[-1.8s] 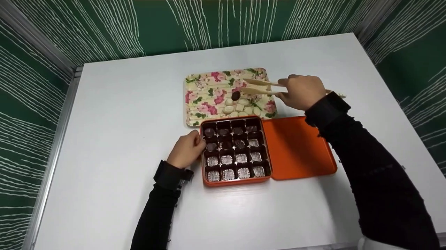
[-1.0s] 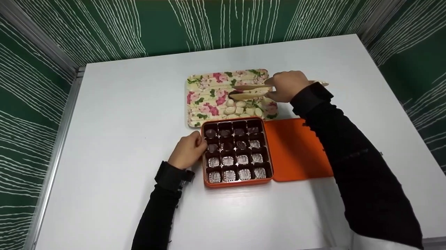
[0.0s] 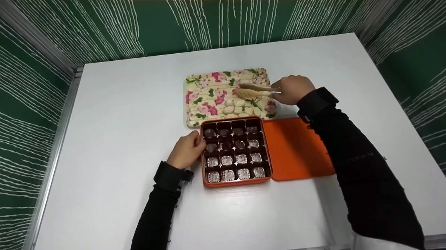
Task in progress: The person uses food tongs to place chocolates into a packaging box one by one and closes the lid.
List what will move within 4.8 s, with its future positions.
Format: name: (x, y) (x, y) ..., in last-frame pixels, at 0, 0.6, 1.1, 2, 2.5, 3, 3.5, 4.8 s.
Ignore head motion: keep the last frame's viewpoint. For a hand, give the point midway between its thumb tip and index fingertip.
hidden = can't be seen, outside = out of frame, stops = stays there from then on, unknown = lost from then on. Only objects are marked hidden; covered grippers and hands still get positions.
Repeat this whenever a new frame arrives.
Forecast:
wooden food tongs: (269, 92) (285, 102) (296, 136) (290, 134) (289, 114) (291, 109) (293, 107) (286, 113)
dark chocolate: (240, 89) (249, 98) (254, 136) (253, 139) stops
round white chocolate: (256, 111) (256, 111) (256, 111) (256, 111) (258, 109) (259, 107) (260, 105) (247, 107)
right hand: (281, 91) (296, 103) (306, 138) (302, 137) (301, 116) (303, 110) (305, 109) (295, 114)

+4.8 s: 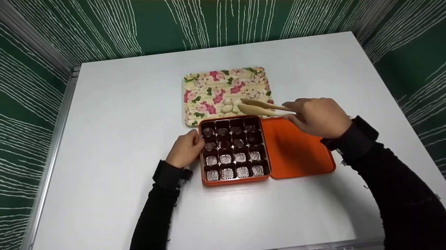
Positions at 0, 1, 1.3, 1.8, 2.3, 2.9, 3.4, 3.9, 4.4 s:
wooden food tongs: (284, 112) (245, 149) (243, 149) (242, 148) (243, 147) (278, 99) (280, 100) (266, 97) (278, 94)
round white chocolate: (245, 106) (210, 157) (210, 157) stops
oval white chocolate: (242, 102) (242, 102) (242, 102) (242, 102) (242, 102) (242, 102) (242, 102) (239, 97) (245, 90)
right hand: (293, 113) (252, 149) (254, 148) (252, 147) (252, 145) (286, 99) (289, 98) (279, 94) (289, 95)

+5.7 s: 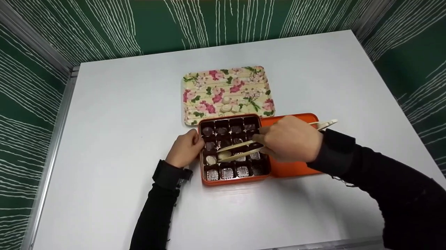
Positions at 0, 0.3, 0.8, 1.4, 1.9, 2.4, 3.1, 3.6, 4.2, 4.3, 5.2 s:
wooden food tongs: (258, 146) (252, 144) (247, 143) (247, 143) (275, 92) (278, 108) (278, 106) (286, 102) (285, 144) (283, 146) (272, 144)
oval white chocolate: (245, 109) (245, 109) (245, 109) (245, 109) (245, 109) (245, 109) (245, 102) (248, 98) (241, 150) (241, 151) (240, 155)
right hand: (268, 144) (273, 142) (269, 142) (271, 141) (286, 97) (291, 108) (289, 107) (297, 105) (296, 146) (293, 147) (287, 146)

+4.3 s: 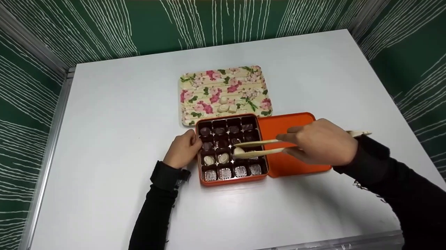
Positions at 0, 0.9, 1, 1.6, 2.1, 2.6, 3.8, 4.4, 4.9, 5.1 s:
wooden food tongs: (281, 145) (270, 144) (270, 144) (273, 96) (252, 97) (253, 100) (293, 145) (290, 144) (289, 137) (286, 104)
round white chocolate: (223, 100) (223, 100) (223, 100) (223, 100) (223, 96) (222, 95) (253, 150) (253, 151) (252, 155) (252, 155)
right hand: (291, 147) (284, 146) (285, 146) (283, 96) (263, 97) (266, 104) (304, 146) (299, 146) (298, 136) (296, 107)

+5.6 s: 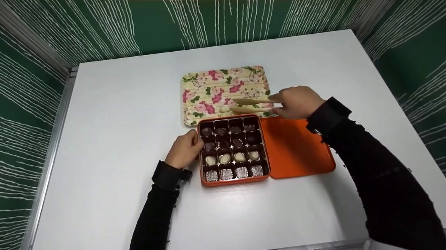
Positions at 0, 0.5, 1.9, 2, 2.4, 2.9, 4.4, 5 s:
wooden food tongs: (268, 106) (272, 102) (247, 159) (246, 162) (244, 161) (249, 141) (257, 100) (258, 100)
square white chocolate: (236, 106) (240, 101) (210, 171) (209, 173) stops
oval swirled white chocolate: (225, 108) (225, 108) (225, 108) (225, 108) (225, 108) (225, 108) (227, 100) (227, 99)
right hand: (281, 104) (281, 102) (256, 160) (256, 161) (253, 160) (257, 139) (268, 100) (269, 101)

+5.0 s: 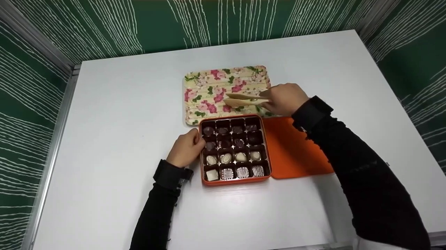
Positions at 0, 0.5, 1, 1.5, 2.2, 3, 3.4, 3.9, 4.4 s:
wooden food tongs: (260, 100) (268, 129) (263, 160) (262, 159) (281, 105) (268, 108) (271, 102) (253, 103) (251, 99)
oval swirled white chocolate: (229, 99) (226, 134) (227, 171) stops
small white chocolate: (231, 113) (231, 113) (231, 113) (231, 113) (231, 113) (231, 113) (231, 113) (225, 113) (222, 113)
right hand: (271, 101) (275, 128) (273, 158) (270, 158) (289, 106) (279, 107) (281, 101) (262, 103) (261, 98)

